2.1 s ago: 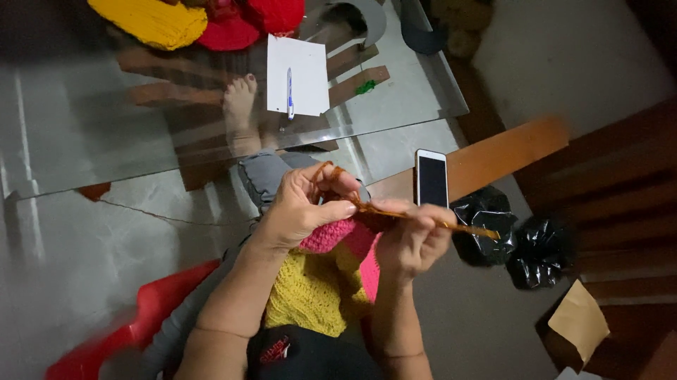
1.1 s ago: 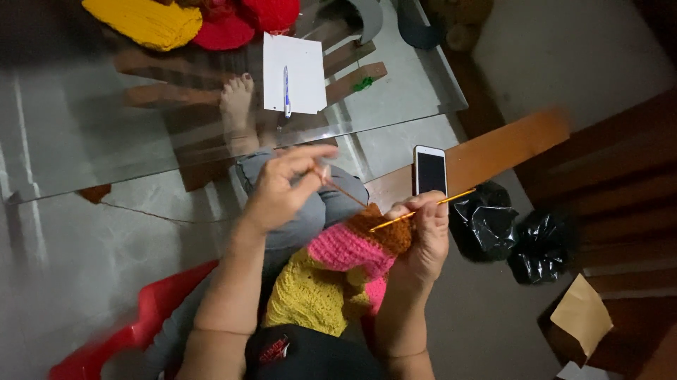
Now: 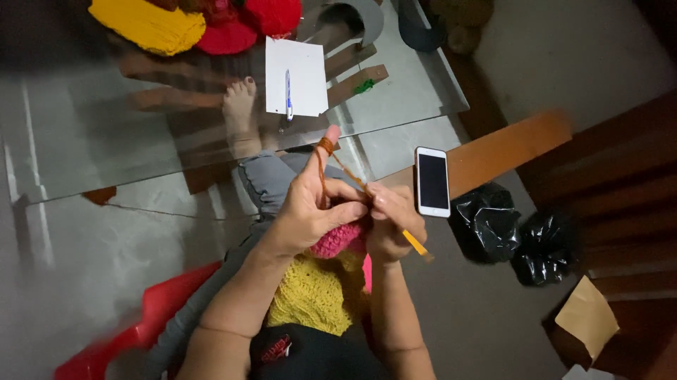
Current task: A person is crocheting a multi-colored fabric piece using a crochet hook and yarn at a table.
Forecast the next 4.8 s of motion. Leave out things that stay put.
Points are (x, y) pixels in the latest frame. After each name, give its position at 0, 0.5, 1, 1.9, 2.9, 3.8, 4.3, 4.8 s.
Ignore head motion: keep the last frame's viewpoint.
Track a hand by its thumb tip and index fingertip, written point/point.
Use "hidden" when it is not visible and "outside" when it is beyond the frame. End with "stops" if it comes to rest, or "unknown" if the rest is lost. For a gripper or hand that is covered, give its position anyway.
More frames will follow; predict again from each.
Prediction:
orange crochet hook: (394, 218) (427, 222) (395, 209) (412, 235) (432, 231) (421, 217) (431, 207) (392, 236)
yellow, pink and brown crocheted fabric: (323, 266) (324, 264) (326, 266) (322, 266) (334, 273) (328, 266) (330, 268) (317, 278)
brown yarn strand: (327, 146) (333, 160) (327, 154) (330, 164) (333, 173) (338, 155) (342, 161) (328, 157)
left hand: (365, 213)/(335, 133) (357, 213)/(356, 154) (365, 209)/(360, 150) (347, 211)/(358, 156) (349, 188)/(335, 186) (378, 234)/(348, 129) (364, 227)/(368, 152) (369, 209)/(347, 138)
right hand: (371, 210)/(370, 204) (429, 222)/(414, 211) (369, 198)/(371, 194) (399, 222)/(378, 211) (436, 227)/(425, 226) (413, 220)/(413, 213) (445, 203)/(436, 197) (379, 209)/(373, 212)

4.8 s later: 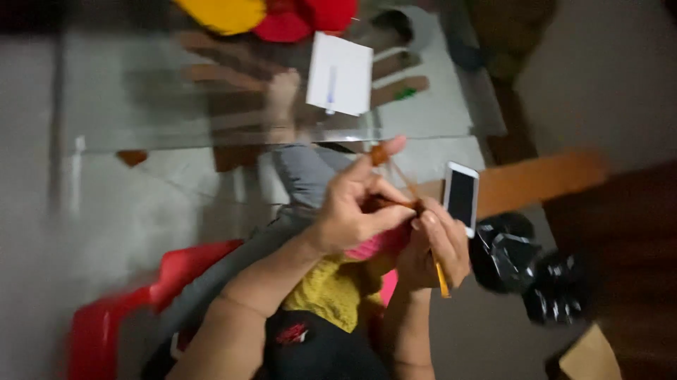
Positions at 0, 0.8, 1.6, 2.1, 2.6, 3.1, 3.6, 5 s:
orange crochet hook: (428, 243) (456, 223) (464, 238) (444, 219) (461, 218) (430, 225) (429, 229) (462, 250)
yellow, pink and brown crocheted fabric: (347, 270) (355, 266) (355, 256) (355, 261) (360, 259) (354, 257) stops
brown yarn strand: (379, 155) (406, 169) (380, 171) (389, 175) (373, 185) (375, 156) (376, 163) (376, 162)
left hand: (409, 213)/(400, 141) (421, 216)/(429, 166) (401, 213)/(408, 172) (410, 226)/(414, 187) (384, 196)/(388, 199) (407, 205)/(401, 149) (395, 208)/(400, 167) (391, 224)/(395, 177)
right hand: (420, 215)/(412, 217) (446, 210)/(446, 208) (465, 240)/(454, 227) (448, 215)/(439, 210) (471, 212)/(455, 211) (414, 212)/(419, 210) (417, 221)/(415, 216) (466, 249)/(453, 243)

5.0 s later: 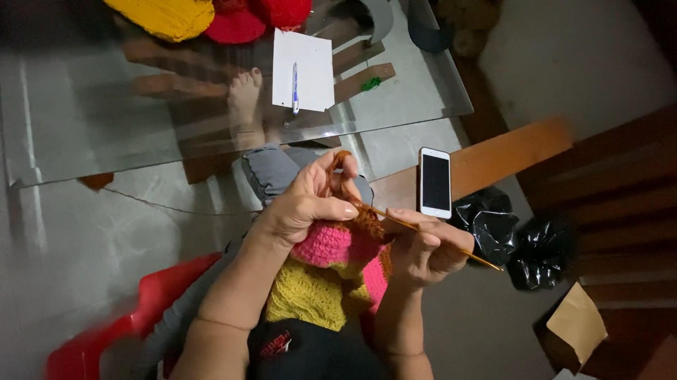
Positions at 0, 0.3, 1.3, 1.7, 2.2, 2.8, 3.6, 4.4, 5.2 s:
orange crochet hook: (434, 237) (427, 227) (403, 218) (418, 220) (436, 222) (440, 223) (423, 209) (437, 203) (398, 220)
brown yarn strand: (340, 159) (353, 162) (347, 164) (347, 161) (350, 159) (350, 168) (348, 161) (345, 147) (332, 144)
left hand: (362, 220)/(361, 172) (383, 222)/(380, 164) (387, 212)/(377, 155) (383, 202)/(374, 151) (379, 207)/(375, 153) (365, 213)/(372, 178) (384, 218)/(375, 162) (374, 225)/(353, 123) (375, 210)/(345, 129)
right hand: (436, 236)/(425, 231) (424, 223)/(413, 217) (388, 212)/(396, 208) (416, 224)/(414, 213) (442, 228)/(433, 215) (455, 230)/(441, 220) (426, 209)/(418, 203) (446, 201)/(435, 201) (381, 200)/(381, 197)

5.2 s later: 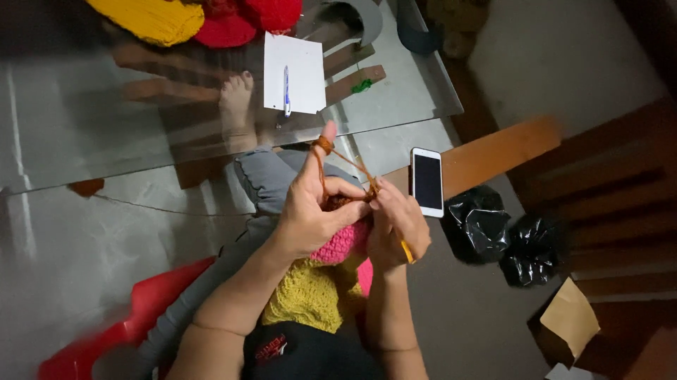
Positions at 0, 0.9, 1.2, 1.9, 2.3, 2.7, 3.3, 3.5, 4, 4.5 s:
orange crochet hook: (390, 218) (416, 221) (426, 216) (419, 204) (389, 206) (396, 198) (428, 206) (405, 221) (387, 223) (399, 209)
brown yarn strand: (324, 145) (336, 158) (340, 163) (328, 144) (333, 148) (339, 151) (336, 159) (332, 155) (338, 158) (344, 171)
left hand: (368, 210)/(336, 130) (351, 207)/(359, 156) (353, 213)/(364, 162) (361, 211)/(346, 131) (369, 214)/(351, 129) (370, 220)/(358, 139) (352, 212)/(359, 158) (344, 199)/(351, 149) (361, 211)/(361, 156) (369, 216)/(369, 170)
right hand: (374, 199)/(373, 197) (414, 218)/(409, 210) (429, 219)/(418, 210) (415, 198)/(410, 195) (376, 196)/(375, 197) (401, 197)/(394, 191) (425, 203)/(416, 200) (392, 214)/(388, 208) (372, 219)/(369, 209) (403, 206)/(394, 202)

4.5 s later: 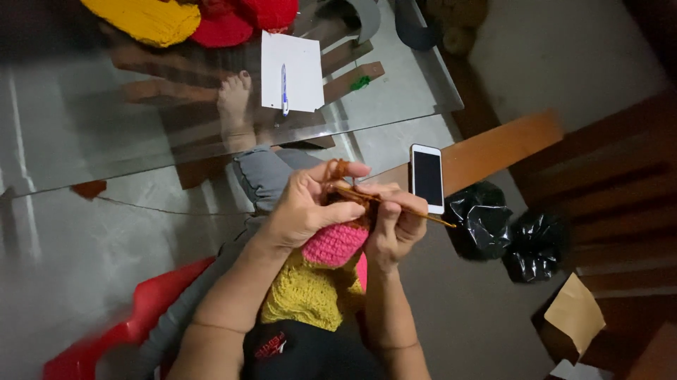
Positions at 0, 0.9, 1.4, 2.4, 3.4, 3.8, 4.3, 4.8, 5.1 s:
orange crochet hook: (397, 207) (416, 207) (387, 211) (396, 218) (377, 207) (394, 225) (408, 235) (416, 224) (410, 202)
brown yarn strand: (341, 169) (328, 141) (321, 140) (325, 143) (326, 145) (323, 144) (317, 156) (329, 160) (338, 158)
left hand: (366, 214)/(366, 168) (375, 217)/(330, 120) (363, 200)/(327, 124) (366, 214)/(349, 133) (362, 201)/(340, 130) (354, 205)/(343, 134) (339, 206)/(346, 149) (343, 210)/(354, 158) (361, 211)/(361, 155)
right hand: (400, 204)/(392, 200) (430, 205)/(417, 202) (368, 193)/(368, 190) (389, 216)/(379, 204) (363, 201)/(363, 201) (383, 230)/(384, 218) (407, 233)/(395, 226) (425, 225)/(411, 219) (423, 199)/(409, 196)

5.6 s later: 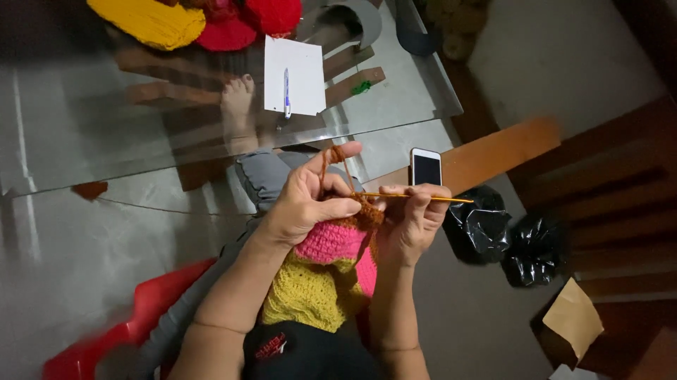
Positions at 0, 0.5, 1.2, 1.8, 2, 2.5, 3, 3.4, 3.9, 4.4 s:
orange crochet hook: (413, 197) (413, 212) (401, 205) (418, 209) (412, 201) (401, 209) (410, 194) (417, 213) (371, 220) (420, 217)
brown yarn strand: (336, 154) (347, 166) (344, 164) (344, 173) (340, 168) (342, 162) (339, 174) (336, 176) (326, 153) (326, 172)
left hand: (362, 210)/(360, 150) (341, 212)/(371, 165) (364, 218)/(369, 161) (361, 233)/(367, 167) (359, 219)/(364, 158) (366, 221)/(367, 159) (358, 219)/(366, 171) (351, 212)/(362, 175) (354, 195)/(346, 144) (352, 211)/(349, 185)
right hand: (428, 197)/(414, 193) (427, 211)/(415, 208) (401, 195)/(396, 201) (430, 207)/(419, 202) (422, 196)/(414, 194) (401, 207)/(391, 196) (426, 189)/(412, 188) (429, 213)/(414, 210) (359, 215)/(359, 208) (430, 219)/(410, 215)

